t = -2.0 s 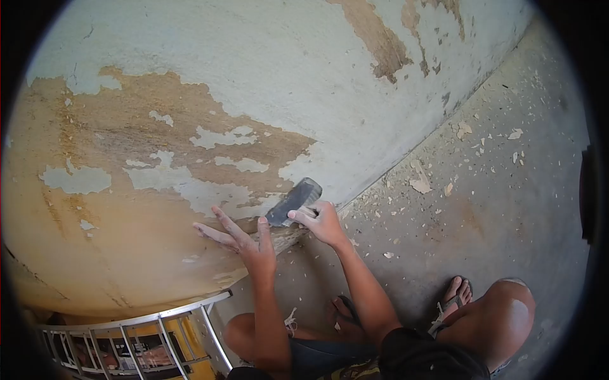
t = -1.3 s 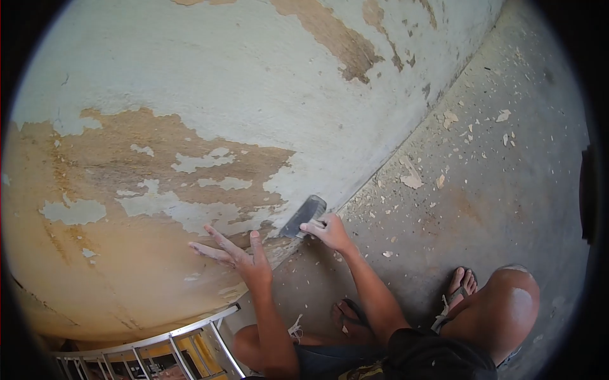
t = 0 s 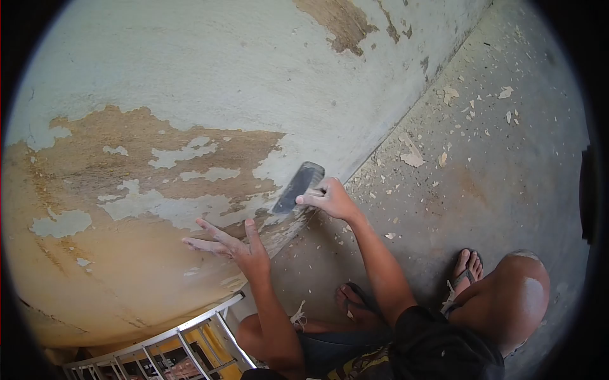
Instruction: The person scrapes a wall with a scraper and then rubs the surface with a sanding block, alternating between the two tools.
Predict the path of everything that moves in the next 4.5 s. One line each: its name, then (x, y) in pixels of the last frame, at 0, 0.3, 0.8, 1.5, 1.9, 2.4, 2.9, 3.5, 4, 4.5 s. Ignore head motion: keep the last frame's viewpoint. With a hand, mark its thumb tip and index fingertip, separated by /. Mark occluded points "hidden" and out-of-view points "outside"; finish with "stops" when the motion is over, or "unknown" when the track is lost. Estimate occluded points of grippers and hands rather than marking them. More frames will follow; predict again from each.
scraper wrapped in dark sandpaper: (299, 188) (303, 185) (309, 179) (282, 185) (280, 182) (298, 189) (282, 188) (292, 193) (281, 190) (270, 187)
right hand: (300, 201)/(322, 205) (302, 198)/(321, 204) (306, 193)/(325, 200) (282, 201)/(307, 202) (276, 199)/(304, 204) (289, 200)/(307, 210) (282, 196)/(296, 208) (287, 201)/(299, 212) (280, 200)/(297, 210) (267, 200)/(290, 210)

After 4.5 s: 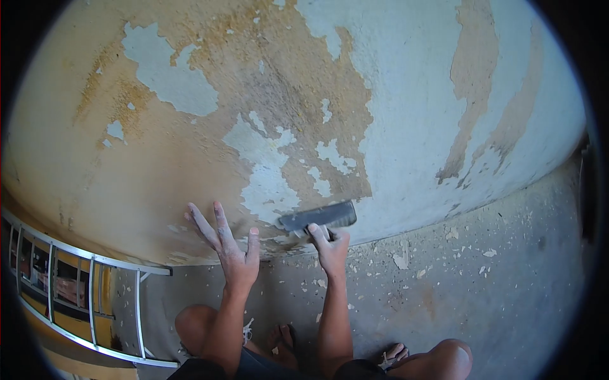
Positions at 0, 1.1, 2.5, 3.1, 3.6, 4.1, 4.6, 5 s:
scraper wrapped in dark sandpaper: (318, 218) (322, 180) (322, 197) (332, 222) (326, 225) (317, 225) (302, 235) (298, 232)
right hand: (310, 225)/(318, 244) (313, 195)/(322, 216) (314, 207)/(322, 227) (323, 231)/(330, 247) (318, 232)/(324, 247) (313, 234)/(322, 247) (300, 242)/(310, 255) (294, 241)/(307, 253)

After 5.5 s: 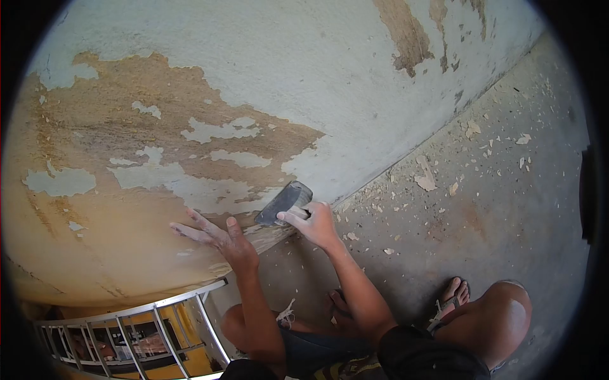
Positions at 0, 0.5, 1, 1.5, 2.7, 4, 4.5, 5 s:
scraper wrapped in dark sandpaper: (285, 203) (269, 203) (294, 206) (292, 204) (240, 270) (184, 301) (190, 268) (224, 244)
right hand: (285, 215)/(307, 219) (266, 216)/(290, 220) (284, 220)/(302, 225) (285, 214)/(304, 224) (246, 281)/(266, 267) (200, 309)/(200, 299) (214, 281)/(223, 270) (250, 252)/(252, 236)

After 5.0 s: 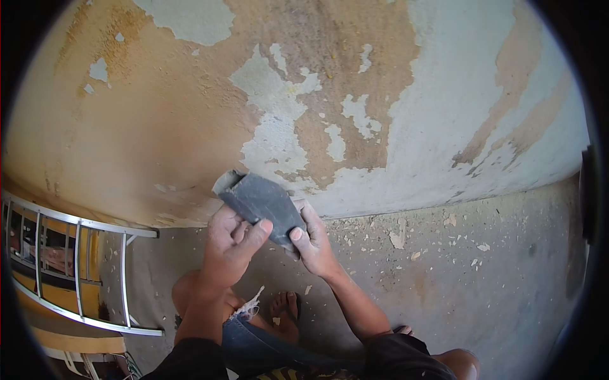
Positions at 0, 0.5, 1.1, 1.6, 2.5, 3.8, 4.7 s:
scraper wrapped in dark sandpaper: (262, 206) (218, 204) (271, 201) (284, 226) (263, 206) (323, 165) (330, 187)
left hand: (267, 225)/(265, 203) (208, 216)/(209, 193) (270, 216)/(270, 200) (300, 267)/(297, 203) (270, 224)/(259, 185) (312, 171)/(269, 126) (309, 166)/(269, 126)
right hand: (283, 227)/(279, 212) (252, 240)/(250, 220) (317, 215)/(291, 211) (340, 232)/(302, 216) (286, 252)/(290, 215) (336, 193)/(330, 191) (337, 202)/(332, 204)

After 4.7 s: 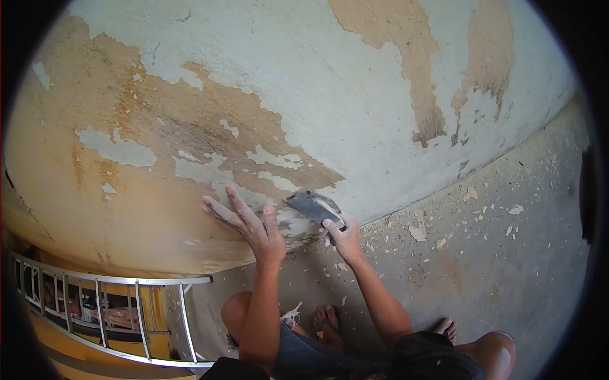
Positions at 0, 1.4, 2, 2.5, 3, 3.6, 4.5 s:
scraper wrapped in dark sandpaper: (315, 208) (310, 202) (326, 203) (318, 195) (310, 184) (328, 188) (324, 170)
right hand: (323, 220)/(324, 222) (327, 216)/(332, 217) (332, 213)/(335, 215) (331, 209)/(336, 209) (328, 200)/(330, 203) (341, 200)/(341, 210) (347, 189)/(345, 197)

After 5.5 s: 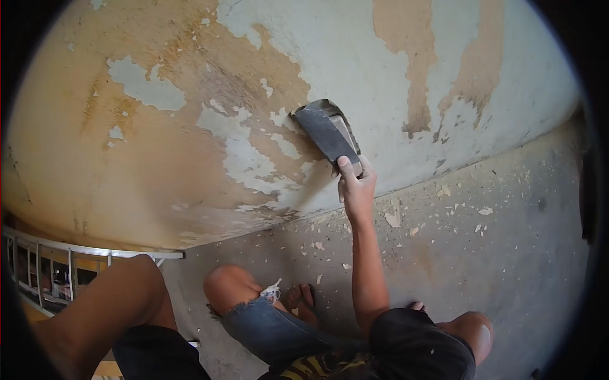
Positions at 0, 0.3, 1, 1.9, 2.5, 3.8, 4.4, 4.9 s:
scraper wrapped in dark sandpaper: (328, 134) (327, 147) (315, 140) (308, 148) (303, 165) (314, 180) (290, 161) (280, 162)
right hand: (335, 164)/(336, 176) (326, 169)/(325, 179) (327, 163)/(327, 177) (315, 166)/(315, 176) (312, 177)/(313, 187) (321, 190)/(321, 195) (303, 177)/(305, 180) (293, 180)/(295, 181)

